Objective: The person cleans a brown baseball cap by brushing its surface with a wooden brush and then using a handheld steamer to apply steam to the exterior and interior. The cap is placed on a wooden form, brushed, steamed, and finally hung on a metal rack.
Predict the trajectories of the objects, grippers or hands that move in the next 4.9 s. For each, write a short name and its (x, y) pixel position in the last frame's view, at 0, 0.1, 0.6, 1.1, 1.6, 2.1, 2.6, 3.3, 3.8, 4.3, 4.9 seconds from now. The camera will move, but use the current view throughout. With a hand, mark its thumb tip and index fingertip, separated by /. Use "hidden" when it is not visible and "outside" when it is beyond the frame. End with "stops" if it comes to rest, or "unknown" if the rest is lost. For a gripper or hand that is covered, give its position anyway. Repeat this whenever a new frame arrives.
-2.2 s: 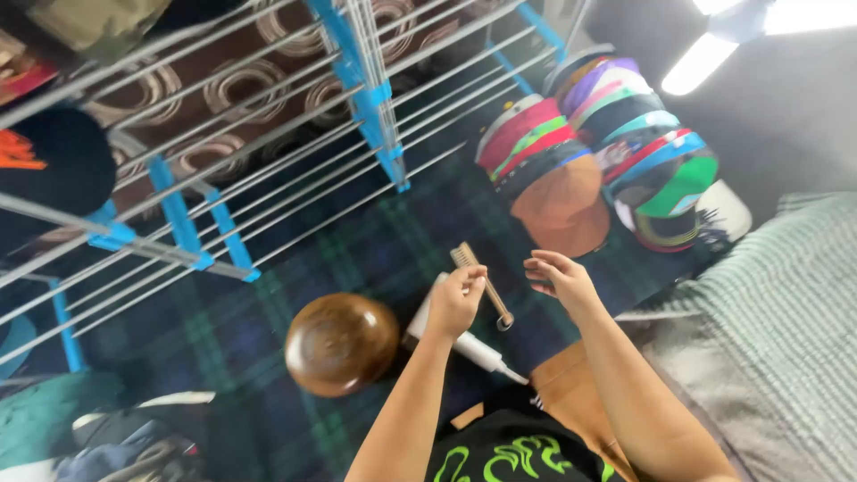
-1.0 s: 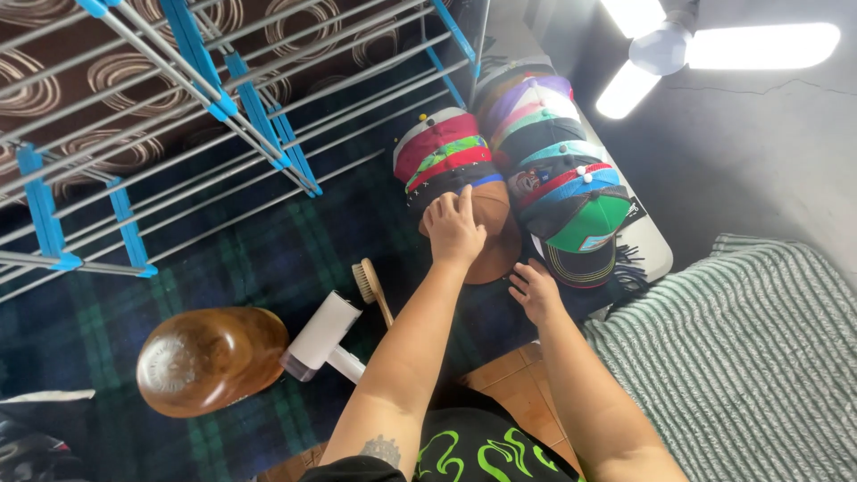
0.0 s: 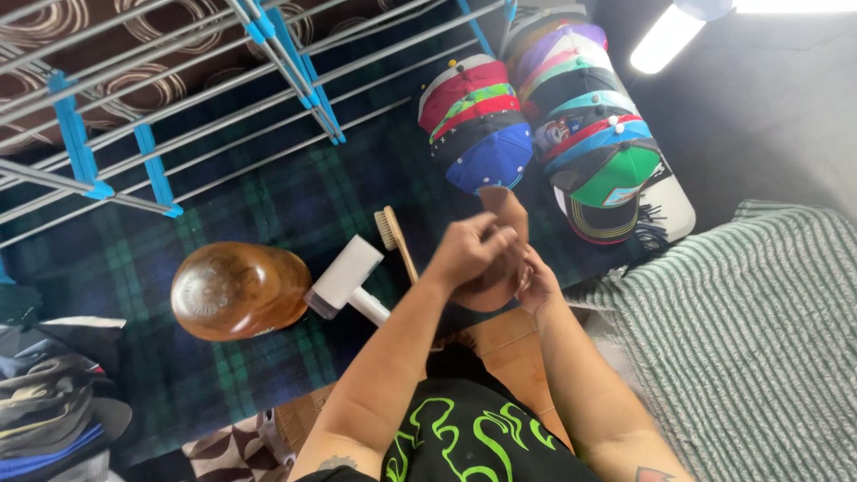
brown baseball cap: (493, 254) (477, 249) (367, 278) (207, 349) (196, 346) (188, 360) (212, 316) (260, 235) (262, 222) (240, 209) (115, 214)
left hand: (513, 234)/(504, 236) (476, 218)/(463, 226) (310, 278)/(328, 276) (157, 342)/(196, 344) (136, 360)/(163, 353) (109, 354)/(132, 339) (131, 329)/(138, 307) (159, 275)/(160, 266) (281, 246)/(240, 228) (271, 233)/(207, 200) (118, 219)/(132, 213)
right hand: (519, 248)/(521, 237) (511, 246)/(513, 240) (428, 253)/(418, 246) (253, 301)/(262, 277) (195, 318)/(207, 296) (239, 318)/(241, 301) (268, 272)/(269, 257) (332, 256)/(326, 252) (340, 261)/(338, 257) (315, 256)/(311, 280) (284, 233)/(256, 231)

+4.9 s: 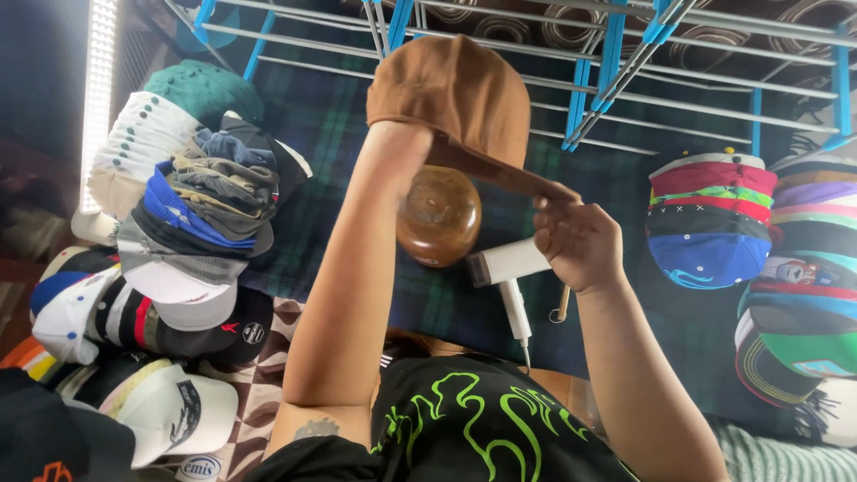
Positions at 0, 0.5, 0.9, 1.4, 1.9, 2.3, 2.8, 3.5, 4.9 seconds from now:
brown baseball cap: (455, 107) (420, 74) (435, 124) (433, 176) (436, 201) (430, 217) (432, 226) stops
left hand: (452, 112)/(449, 112) (379, 89)/(393, 84) (395, 152)/(406, 152) (384, 206)/(395, 197) (386, 229)/(388, 220) (382, 251)/(385, 243) (389, 255)/(390, 252) (382, 242)/(378, 235) (428, 168)/(436, 165)
right hand: (572, 209)/(551, 193) (502, 155)/(498, 136) (459, 182)/(454, 178) (471, 216)/(492, 207) (469, 252)/(494, 229) (454, 264)/(482, 238) (456, 270)/(478, 242) (474, 274)/(489, 253) (464, 186)/(471, 179)

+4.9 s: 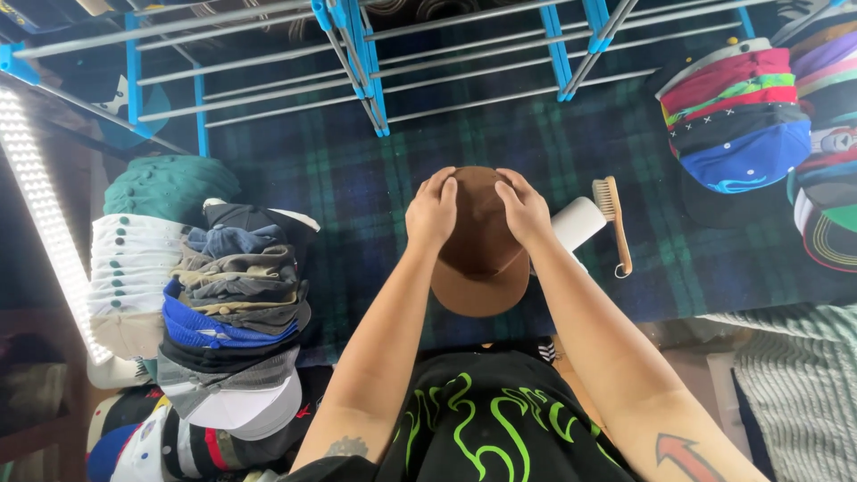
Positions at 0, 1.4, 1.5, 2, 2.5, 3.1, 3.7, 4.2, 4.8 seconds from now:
left hand: (452, 178)/(455, 171) (431, 193)/(434, 195) (420, 201)/(433, 196) (426, 226)/(420, 206) (467, 223)/(448, 196) (477, 219)/(469, 187) (425, 223)/(420, 205) (449, 282)/(437, 269) (457, 294)/(450, 287)
right hand: (497, 183)/(497, 171) (512, 202)/(512, 188) (514, 208)/(510, 193) (520, 223)/(519, 197) (508, 226)/(521, 199) (489, 213)/(481, 189) (529, 215)/(520, 198) (523, 270)/(529, 242) (575, 286)/(582, 254)

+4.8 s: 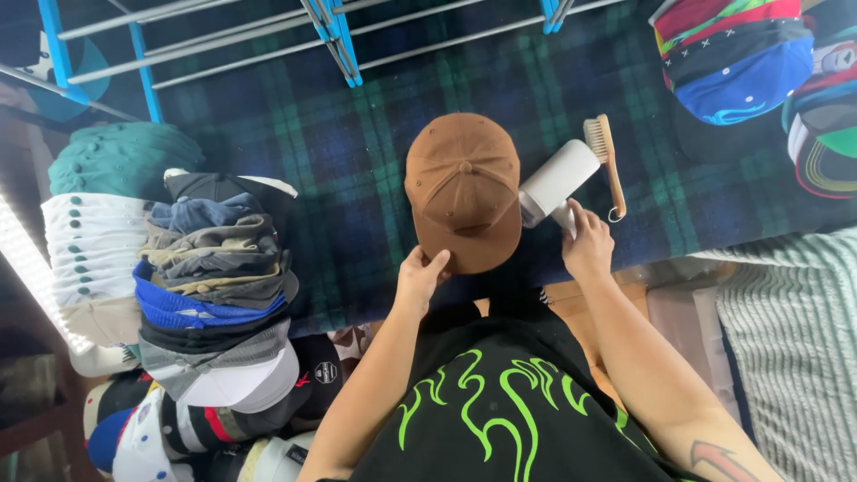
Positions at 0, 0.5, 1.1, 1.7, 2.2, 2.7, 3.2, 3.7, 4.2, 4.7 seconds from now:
white handheld steamer: (558, 185) (582, 163) (587, 148) (586, 159) stops
wooden brush: (607, 159) (607, 159) (607, 159) (607, 159) (608, 141) (616, 120) (531, 126) (537, 123) (536, 128) (519, 145)
left hand: (447, 251)/(439, 244) (458, 266)/(455, 263) (480, 269)/(479, 274) (499, 253)/(492, 256) (479, 253)/(463, 255) (421, 242)/(401, 243) (434, 172)/(405, 165) (425, 179)/(399, 170) (456, 184)/(405, 143) (453, 145)/(446, 121)
right hand: (567, 234)/(573, 200) (578, 213)/(589, 180) (563, 184)/(566, 186) (614, 179)/(605, 178) (627, 188)/(645, 145) (642, 166)/(643, 138) (522, 166)/(525, 171) (520, 161)/(518, 157) (528, 162)/(525, 170) (555, 171)/(562, 134)

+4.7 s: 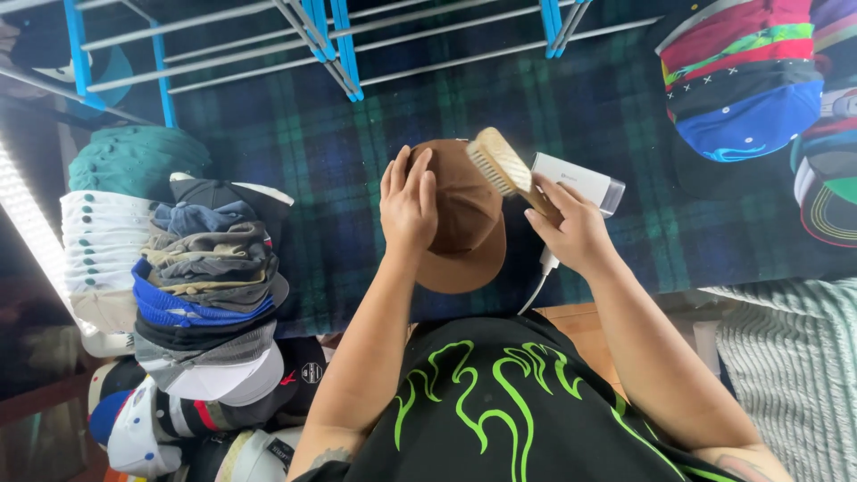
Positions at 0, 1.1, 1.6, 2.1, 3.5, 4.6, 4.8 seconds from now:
wooden brush: (510, 171) (486, 128) (494, 97) (498, 108) (512, 133) (526, 185) (523, 205)
left hand: (428, 178)/(424, 153) (413, 174)/(408, 152) stops
right hand: (526, 210)/(535, 175) (514, 148)/(502, 131) (512, 112)/(501, 104) (510, 117)/(500, 114) (532, 165)/(521, 140) (543, 217)/(536, 195) (531, 252)/(535, 221)

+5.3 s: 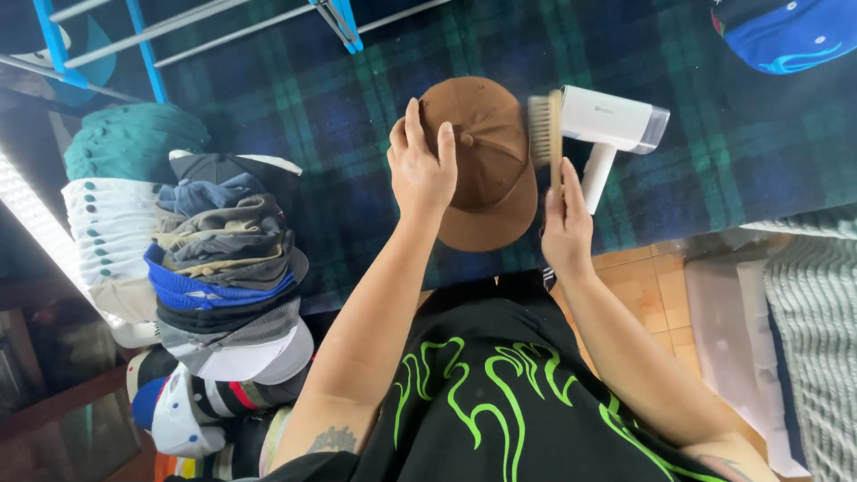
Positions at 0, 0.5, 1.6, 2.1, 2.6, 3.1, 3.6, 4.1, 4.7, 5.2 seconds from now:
brown baseball cap: (478, 162) (470, 164) (454, 168) stops
wooden brush: (550, 138) (539, 111) (421, 156) (429, 116) (419, 64) (404, 82) (396, 115) (387, 136) (372, 164) (392, 165)
left hand: (448, 127)/(414, 102) (422, 152)/(398, 126) (416, 177)/(415, 145) (415, 166)/(421, 118) (393, 92)/(404, 62) (382, 102)/(401, 83) (393, 153)/(389, 127) (383, 165)/(379, 143) (374, 192)/(366, 171) (391, 194)/(386, 173)
right hand: (554, 192)/(568, 159) (559, 163)/(551, 136) (450, 189)/(434, 171) (478, 146)/(473, 112) (488, 133)/(483, 113) stops

